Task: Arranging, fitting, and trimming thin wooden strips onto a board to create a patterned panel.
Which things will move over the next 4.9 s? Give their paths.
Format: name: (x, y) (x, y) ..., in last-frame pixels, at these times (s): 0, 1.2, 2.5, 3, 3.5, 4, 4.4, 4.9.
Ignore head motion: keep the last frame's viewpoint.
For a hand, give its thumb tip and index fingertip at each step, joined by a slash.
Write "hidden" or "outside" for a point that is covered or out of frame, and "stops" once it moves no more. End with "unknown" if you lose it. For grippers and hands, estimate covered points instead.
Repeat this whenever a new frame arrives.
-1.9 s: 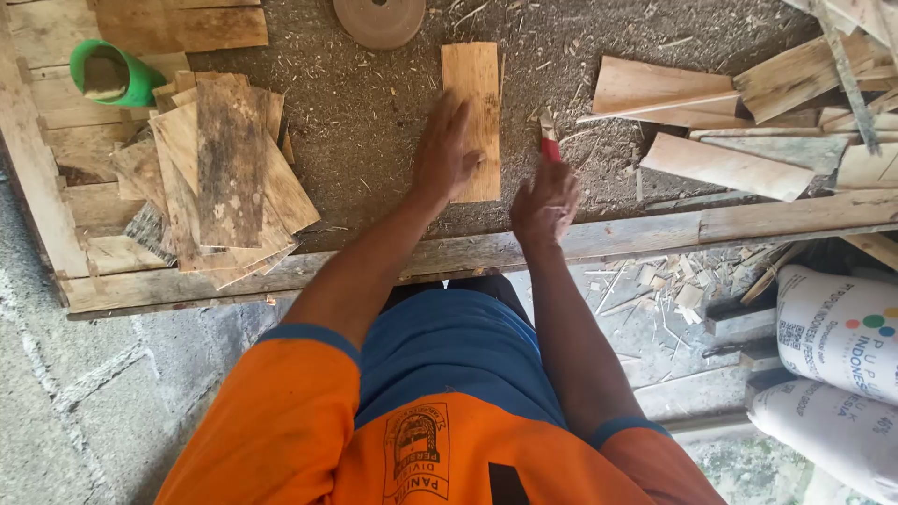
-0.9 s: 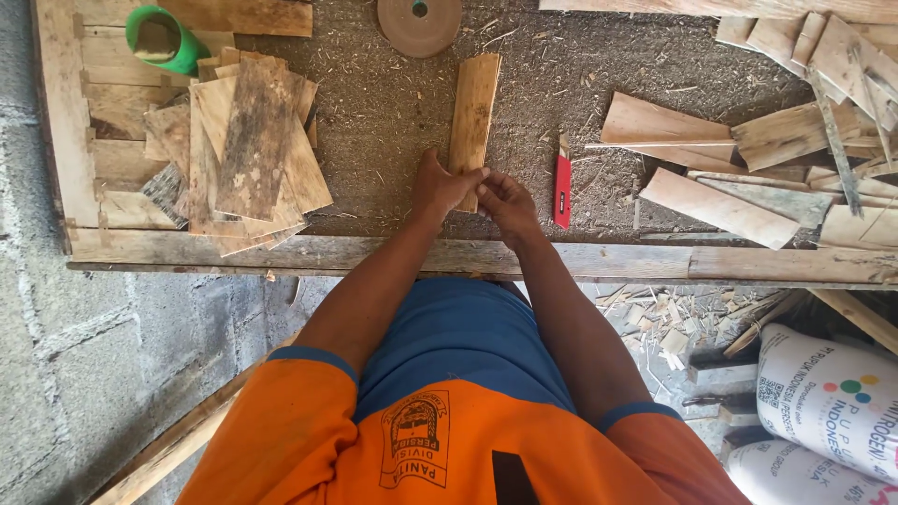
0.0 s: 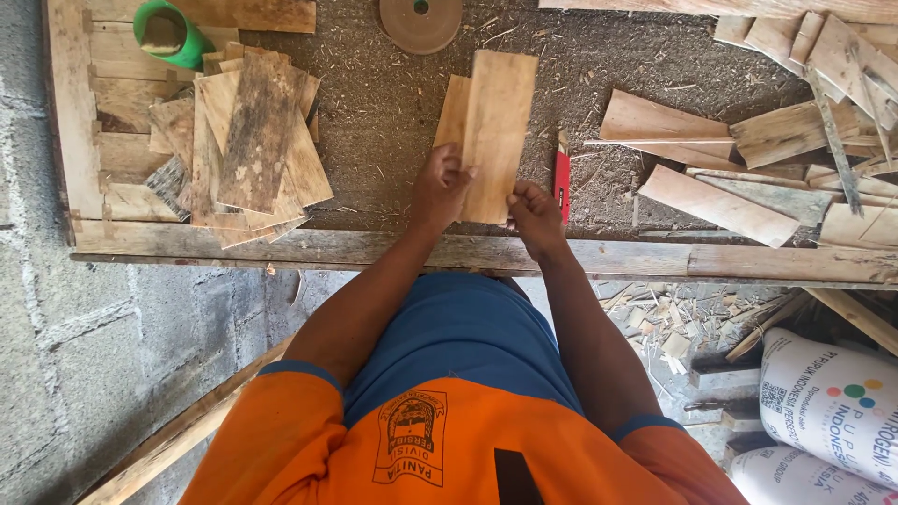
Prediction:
plain golden wood strip: (498, 136) (430, 158) (323, 121) (320, 137) stops
thin wood sliver: (659, 140) (659, 140) (659, 140) (659, 140) (659, 140) (659, 140) (691, 148) (735, 151)
left hand: (472, 168)/(454, 150) (416, 180)/(417, 167) (353, 148)/(330, 130) (392, 175)/(377, 155) (424, 219)/(406, 186) (425, 226)/(405, 188) stops
right hand: (509, 197)/(504, 192) (563, 126)/(582, 109) (497, 248)/(496, 235) (496, 292)/(498, 282) (535, 254)/(535, 256) (610, 160)/(602, 129) (625, 145)/(618, 144) (672, 146)/(687, 115)

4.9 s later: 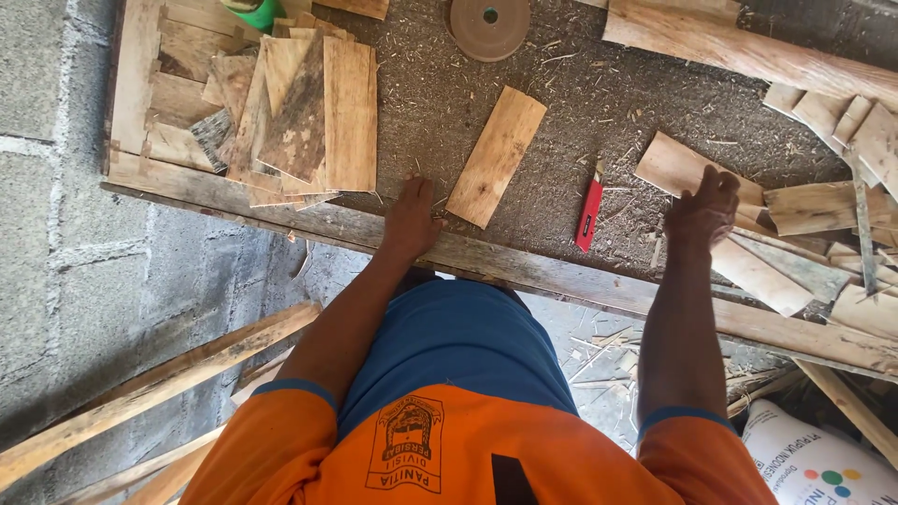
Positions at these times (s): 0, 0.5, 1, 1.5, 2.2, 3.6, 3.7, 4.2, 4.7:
thin wood sliver: (744, 209) (721, 197) stops
left hand: (443, 223)/(429, 180) (447, 222)/(433, 183) (446, 168)/(429, 138) (468, 117)/(438, 87) (472, 112)/(441, 84) (470, 103)/(440, 84) stops
right hand: (685, 196)/(703, 170) (547, 222)/(565, 192) (549, 216)/(565, 184) (618, 119)/(630, 80) (618, 11)/outside outside outside outside (481, 40)/outside

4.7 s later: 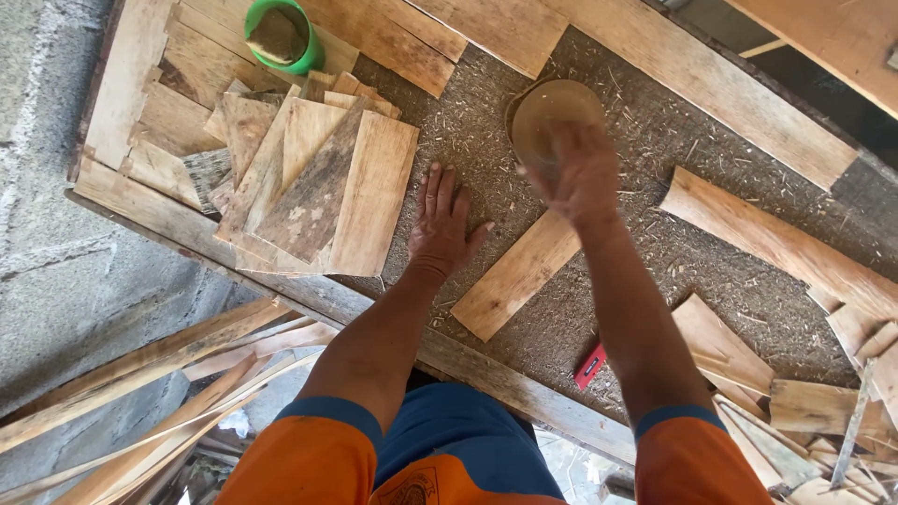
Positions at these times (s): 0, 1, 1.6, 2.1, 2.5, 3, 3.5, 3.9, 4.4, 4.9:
tan wood strip with dark knots: (518, 275) (518, 275) (518, 275) (502, 269) (500, 281) (501, 283) (608, 243) outside outside outside
brown tape roll: (557, 126) (779, 212) (779, 225) stops
left hand: (491, 222)/(464, 183) (484, 222)/(457, 182) (488, 225)/(462, 184) (445, 250)/(422, 193) (309, 233)/(251, 196) (296, 222)/(224, 178) (425, 292)/(408, 246) (462, 284)/(455, 223) (467, 284)/(459, 221) (469, 277)/(459, 213)
right hand: (521, 167)/(549, 121) (732, 221)/(784, 209) (500, 292)/(560, 265) (463, 296)/(541, 274) (453, 312)/(530, 291) (469, 315)/(537, 301) (595, 279)/(600, 274) (881, 171)/(883, 165) outside (615, 246)/(636, 224)

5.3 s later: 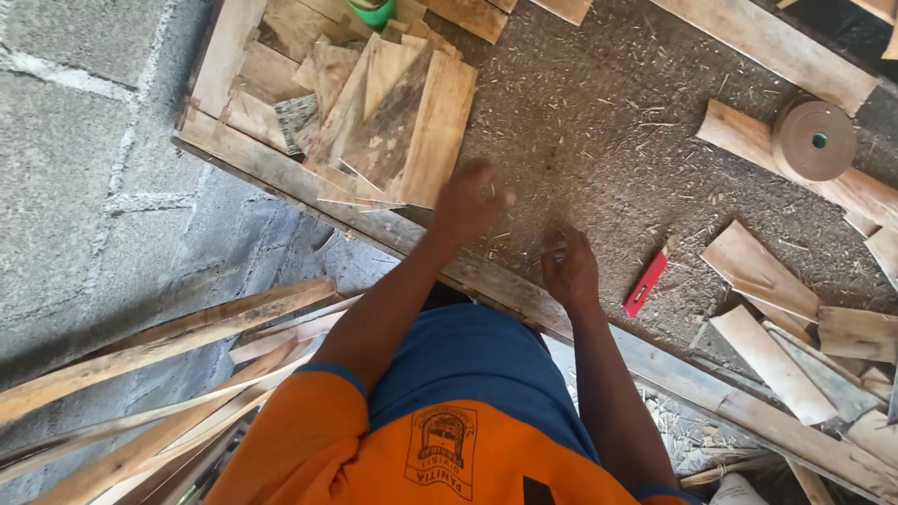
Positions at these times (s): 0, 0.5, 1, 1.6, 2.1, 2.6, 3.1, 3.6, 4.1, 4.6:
red utility knife: (645, 282) (645, 282) (645, 282) (645, 282) (645, 282) (645, 282) (645, 282) (645, 282) (645, 282) (640, 300)
plain golden wood strip: (438, 130) (438, 130) (420, 146) (427, 161) (450, 165) (581, 203) (665, 231) (656, 224) stops
stack of wood strips: (376, 119) (376, 119) (373, 137) (386, 160) (409, 164) (535, 204) (623, 231) (612, 220) stops
left hand: (510, 200)/(495, 167) (349, 130)/(313, 109) (359, 140)/(303, 90) (348, 141)/(334, 147) (389, 198)/(398, 171) (518, 232)/(521, 222) (597, 247)/(581, 224) (402, 163)/(392, 158) (397, 145)/(379, 155) (389, 138)/(380, 151)
right hand: (547, 252)/(561, 223) (426, 209)/(454, 166) (402, 196)/(446, 156) (399, 186)/(430, 167) (427, 191)/(479, 166) (554, 226)/(595, 208) (644, 247)/(690, 242) (663, 299)/(701, 297) (641, 310)/(665, 296) (597, 325)/(661, 315)

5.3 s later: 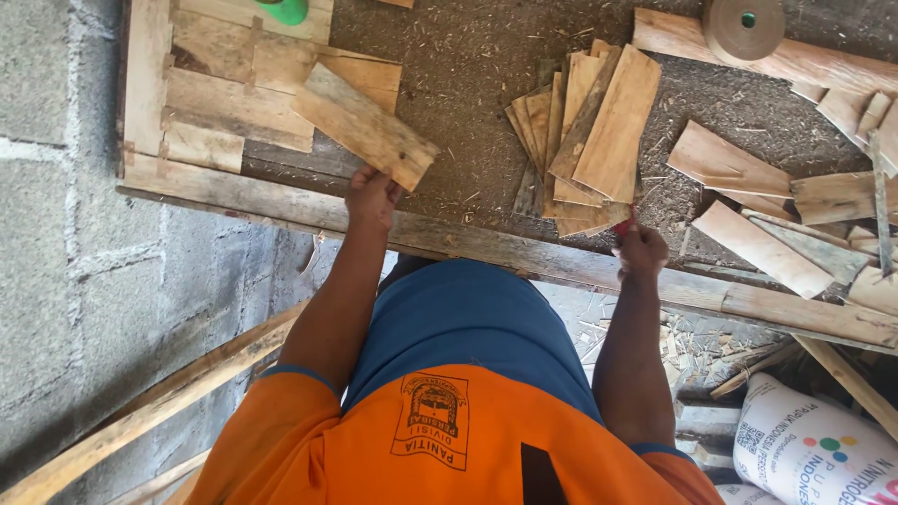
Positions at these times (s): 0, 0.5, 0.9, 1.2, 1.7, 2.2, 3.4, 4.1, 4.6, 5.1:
red utility knife: (623, 224) (692, 211) (691, 188) (680, 210) stops
gray-stained wood strip: (365, 126) (393, 139) (405, 136) (399, 138) (390, 178) (386, 145) (389, 144) (385, 145) stops
left hand: (387, 168)/(380, 163) (427, 182)/(417, 179) (433, 179)/(426, 176) (426, 182)/(420, 179) (363, 177)/(367, 176) (350, 181)/(350, 182) (288, 161)/(288, 132) (273, 152)/(291, 138) (279, 153)/(290, 137) (282, 154)/(289, 136)
right hand: (632, 226)/(627, 226) (692, 238)/(689, 237) (662, 197)/(662, 185) (467, 177)/(474, 161) (439, 206)/(422, 196) (421, 182)/(423, 178) (427, 166)/(432, 162) (415, 166)/(434, 153) (418, 171)/(436, 150) (414, 177)/(428, 147)

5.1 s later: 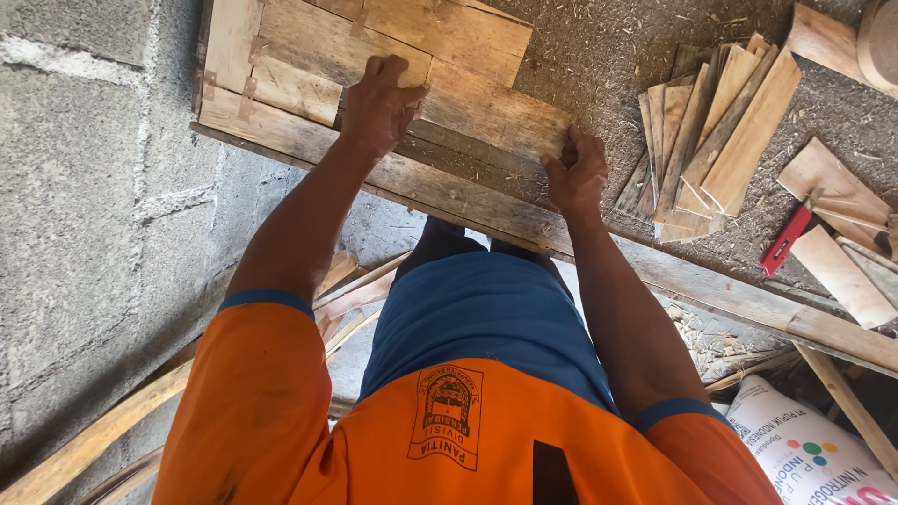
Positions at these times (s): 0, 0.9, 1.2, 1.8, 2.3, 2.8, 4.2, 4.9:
plain golden wood strip: (751, 130) (751, 130) (751, 130) (751, 130) (751, 130) (760, 97) outside outside
left hand: (412, 110)/(426, 92) (407, 102)/(428, 94) (428, 94)/(442, 79) (464, 95)/(476, 54) (474, 76)/(472, 65) (472, 65)/(472, 67) (492, 38)/(481, 8) (492, 36)/(479, 14)
right hand: (545, 157)/(569, 128) (551, 159)/(575, 118) (558, 159)/(574, 117) (552, 156)/(572, 105) (727, 127)/(749, 114) (700, 138)/(754, 131) (626, 47)/outside (559, 26)/outside

